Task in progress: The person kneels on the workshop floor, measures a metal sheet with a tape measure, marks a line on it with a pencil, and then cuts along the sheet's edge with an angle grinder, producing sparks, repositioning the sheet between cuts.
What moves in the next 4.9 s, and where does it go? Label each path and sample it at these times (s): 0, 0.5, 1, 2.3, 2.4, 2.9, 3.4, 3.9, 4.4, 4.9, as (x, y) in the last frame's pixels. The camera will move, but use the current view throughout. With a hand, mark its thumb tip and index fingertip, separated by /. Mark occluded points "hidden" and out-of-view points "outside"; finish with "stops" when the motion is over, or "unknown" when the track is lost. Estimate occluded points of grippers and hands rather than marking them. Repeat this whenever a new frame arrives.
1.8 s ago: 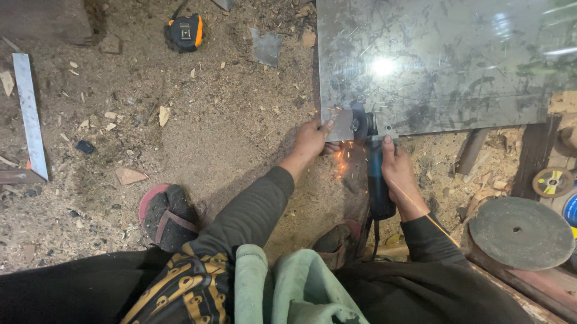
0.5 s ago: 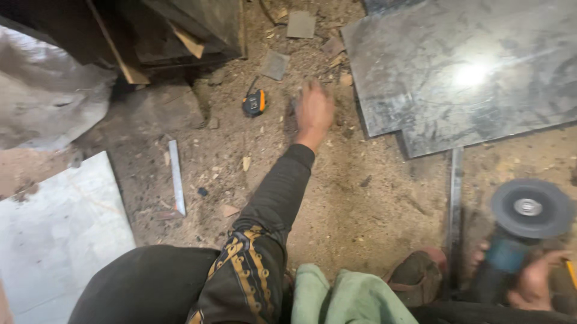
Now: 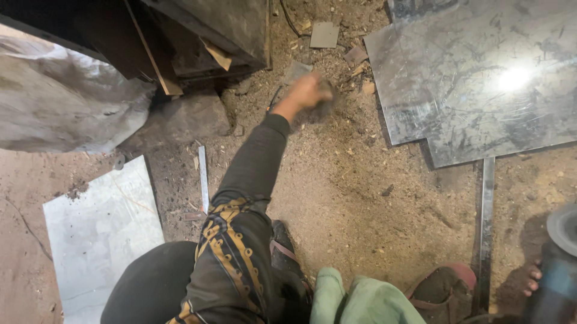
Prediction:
angle grinder: (561, 265) (567, 277) (573, 276) (574, 285) (567, 285) (561, 287) (544, 298) (547, 313) (553, 292) (545, 288)
large notched metal sheet: (482, 76) (482, 76) (573, 59) (466, 114) (466, 116) (463, 120) (464, 113) (445, 151) (441, 156) (441, 155)
small square metal offcut: (317, 104) (287, 31) stops
small square metal offcut: (314, 112) (301, 41) stops
left hand: (329, 96)/(321, 80) (368, 83)/(362, 94) (392, 90)/(398, 89) (425, 193)/(430, 200) (428, 193)/(430, 202) (363, 86)/(350, 90) (364, 96)/(355, 108) (372, 114)/(360, 125) stops
right hand: (564, 249)/(532, 247) outside/(537, 267) outside/(539, 268) outside/(550, 266) outside/(546, 265) outside/(540, 273) outside/(528, 276) outside/(534, 293) outside/(552, 289) (576, 283)/(547, 291)

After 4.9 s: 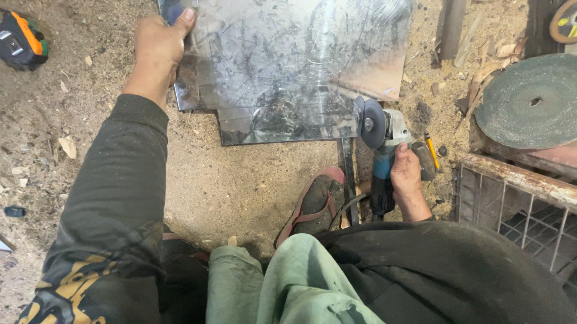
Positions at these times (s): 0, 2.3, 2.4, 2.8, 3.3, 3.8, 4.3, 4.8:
angle grinder: (385, 155) (399, 167) (400, 164) (441, 134) (424, 141) (402, 150) (394, 187) (432, 189)
large notched metal sheet: (288, 54) hidden outside (258, 6) outside (267, 39) (268, 50) (280, 58)
right hand: (403, 144)/(386, 155) (421, 135)/(405, 130) (422, 135)/(407, 129) (476, 149)/(425, 141) unknown

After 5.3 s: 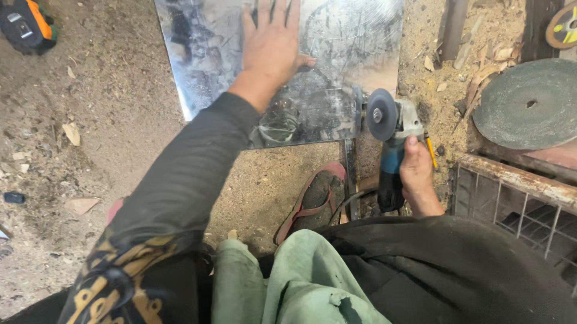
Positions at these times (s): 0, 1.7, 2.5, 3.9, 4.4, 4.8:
angle grinder: (393, 146) (383, 160) (387, 144) (391, 126) (392, 120) (393, 117)
left hand: (310, 63)/outside (313, 60)/(295, 16) (311, 66)/outside stops
right hand: (412, 136)/(393, 146) (398, 154)/(391, 166) (407, 137)/(389, 149) (408, 119)/(387, 129) (409, 111)/(388, 124) (411, 106)/(391, 116)

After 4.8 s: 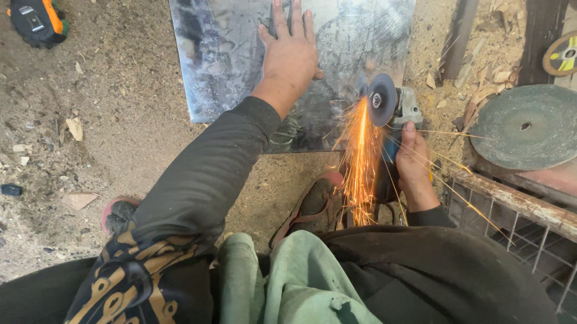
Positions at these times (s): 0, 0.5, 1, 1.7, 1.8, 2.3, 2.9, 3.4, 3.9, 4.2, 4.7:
angle grinder: (394, 133) (394, 124) (395, 118) (394, 110) (395, 108) (396, 101) (398, 98) (399, 91) (401, 81) (402, 73) (404, 63)
right hand: (411, 125)/(391, 132) (411, 117)/(391, 131) (412, 109)/(391, 122) (413, 101)/(393, 117) (414, 99)/(393, 114) (415, 89)/(394, 108) (413, 80)/(395, 98) (416, 73)/(396, 92) (418, 61)/(399, 83) (419, 53)/(400, 74) (423, 40)/(402, 62)

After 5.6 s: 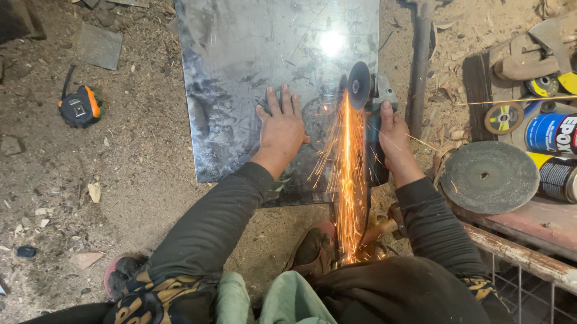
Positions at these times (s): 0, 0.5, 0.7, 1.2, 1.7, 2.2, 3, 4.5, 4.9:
angle grinder: (374, 119) (374, 109) (373, 105) (373, 97) (372, 90) (373, 82) (373, 68) (372, 47) (373, 40)
left hand: (308, 141)/(292, 94) (308, 140)/(293, 93) (303, 138)/(292, 94) (296, 121)/(295, 84) (308, 131)/(305, 60) (317, 109)/(312, 42) (309, 69)/(311, 51) (323, 40)/(311, 3) (323, 38)/(311, 3)
right hand: (387, 103)/(376, 121) (387, 91)/(374, 110) (387, 88)/(374, 107) (387, 78)/(376, 96) (386, 70)/(372, 87) (388, 63)/(371, 84) (387, 47)/(373, 67) (387, 23)/(370, 47) (387, 15)/(378, 35)

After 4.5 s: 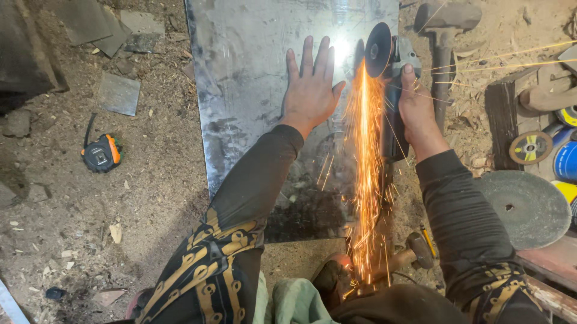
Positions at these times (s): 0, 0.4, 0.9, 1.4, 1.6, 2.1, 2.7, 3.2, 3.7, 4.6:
angle grinder: (393, 87) (394, 80) (394, 71) (394, 60) (394, 56) (395, 44) (394, 32) (395, 22) (398, 19) (398, 16)
right hand: (410, 66)/(390, 85) (409, 58)/(398, 73) (409, 46)/(393, 71) (410, 33)/(396, 62) (408, 28)/(392, 59) (409, 16)/(395, 44) (412, 3)/(390, 34) outside/(390, 24) outside/(396, 19) outside/(396, 18)

